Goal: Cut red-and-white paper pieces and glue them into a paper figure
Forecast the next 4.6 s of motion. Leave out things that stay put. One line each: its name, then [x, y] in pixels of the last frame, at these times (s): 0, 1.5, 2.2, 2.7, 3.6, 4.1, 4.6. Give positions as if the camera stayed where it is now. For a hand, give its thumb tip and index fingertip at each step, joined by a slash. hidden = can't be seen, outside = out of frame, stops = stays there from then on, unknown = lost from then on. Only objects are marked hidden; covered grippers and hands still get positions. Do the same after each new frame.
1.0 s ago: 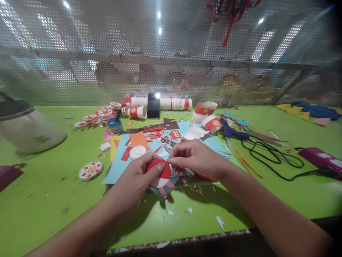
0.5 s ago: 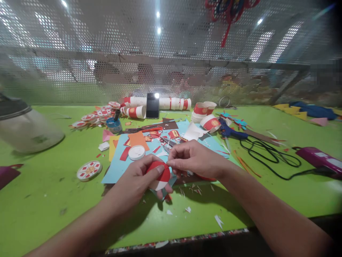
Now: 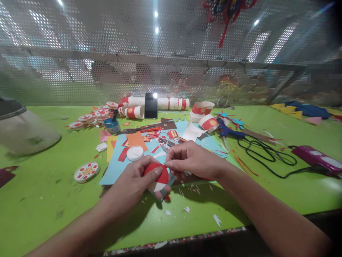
red-and-white paper disc: [158, 176] [154, 172] [153, 171] [150, 170] [157, 171] stops
blue hot glue gun: [228, 131] [228, 131] [228, 131] [226, 129] [236, 118] [235, 119] [246, 106]
left hand: [167, 168]/[164, 174] [166, 164]/[164, 166] [166, 164]/[160, 165] [164, 162]/[157, 166] [169, 163]/[164, 172] stops
right hand: [166, 165]/[170, 171] [160, 161]/[166, 166] [158, 158]/[165, 164] [226, 122]/[226, 119] [231, 126]/[232, 121] [235, 124]/[237, 119] [237, 115]/[240, 110]

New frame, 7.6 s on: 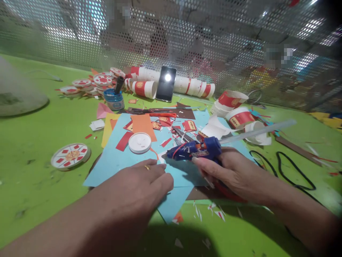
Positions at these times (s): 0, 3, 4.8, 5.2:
blue hot glue gun: [197, 150] [273, 133] [280, 151] [280, 151]
left hand: [154, 201]/[162, 200] [170, 189]/[168, 189] unknown
right hand: [193, 159]/[210, 178] [263, 138]/[265, 133] [172, 152]/[173, 158] [169, 153]/[173, 161]

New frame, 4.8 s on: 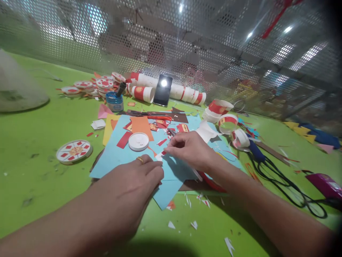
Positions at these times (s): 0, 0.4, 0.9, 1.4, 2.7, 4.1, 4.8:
small red paper piece: [164, 153] [162, 154] [162, 155] [164, 152] [162, 155] [165, 163] [164, 165]
right hand: [167, 150]/[169, 155] [165, 151]/[169, 157] [166, 150]/[169, 157] [169, 149]/[170, 155] [166, 151]/[167, 157] [168, 156]/[175, 165] [166, 159]/[173, 167]

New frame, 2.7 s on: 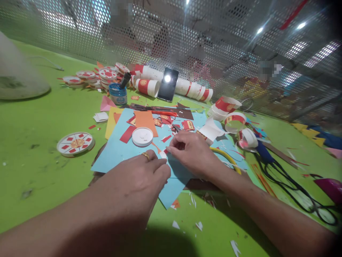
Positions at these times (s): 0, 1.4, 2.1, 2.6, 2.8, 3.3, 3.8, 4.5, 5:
red-and-white paper disc: hidden [158, 171] [159, 175] [160, 176] [160, 176] [160, 177] [160, 176] [163, 180] [162, 175]
small red paper piece: [166, 151] [173, 160] [172, 162] [173, 163] [172, 163] [172, 163] [173, 162] [175, 161] [176, 161]
left hand: [165, 188]/[165, 191] [168, 166]/[171, 172] [170, 167]/[175, 177] [172, 168]/[179, 174] [172, 169]/[179, 176] [173, 170]/[180, 179] [173, 167]/[173, 177] [173, 175]/[180, 186] [172, 170]/[175, 175]
right hand: [171, 148]/[171, 154] [177, 152]/[184, 163] [175, 156]/[181, 165] [175, 155]/[181, 165] [175, 155]/[180, 165] [177, 154]/[180, 161] [172, 162]/[176, 172] [172, 167]/[180, 178] [187, 142]/[182, 158]

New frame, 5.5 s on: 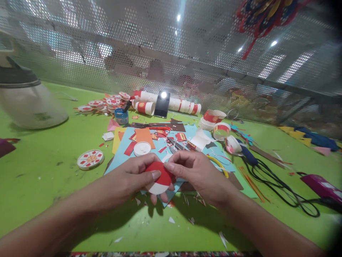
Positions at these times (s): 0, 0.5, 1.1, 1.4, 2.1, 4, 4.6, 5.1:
red-and-white paper disc: [158, 177] [155, 173] [123, 134] [119, 132] [121, 133] [126, 133] [114, 126] [114, 127]
small red paper piece: [166, 164] [166, 163] [137, 124] [136, 123] [136, 125] [139, 127] [128, 117] [127, 116]
left hand: [165, 171]/[168, 179] [162, 167]/[159, 171] [132, 134]/[120, 132] [129, 130]/[120, 128] [126, 131]/[122, 130] [127, 130]/[122, 126] [117, 124]/[113, 120] [119, 125]/[113, 121]
right hand: [164, 164]/[168, 173] [179, 141]/[176, 159] [176, 148]/[180, 153] [164, 152]/[167, 153] [183, 147]/[185, 152] [212, 137]/[212, 142] [200, 143]/[200, 148] [199, 145]/[198, 151]

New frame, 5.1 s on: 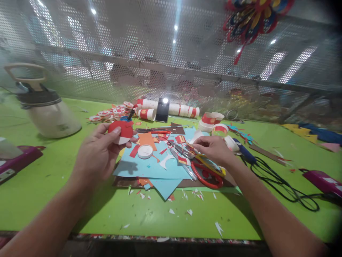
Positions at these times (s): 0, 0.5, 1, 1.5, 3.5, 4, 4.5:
red-and-white paper disc: [121, 132] [119, 133] [115, 133] [117, 135] hidden [119, 144] hidden
small red paper scrap: hidden hidden hidden hidden [166, 160] [148, 145] [167, 156]
right hand: [194, 145]/[194, 151] [147, 149]/[149, 146] [142, 154]/[142, 148] [144, 154]/[143, 148] [165, 155]/[170, 161] [147, 144]/[151, 148] [167, 153]/[171, 158]

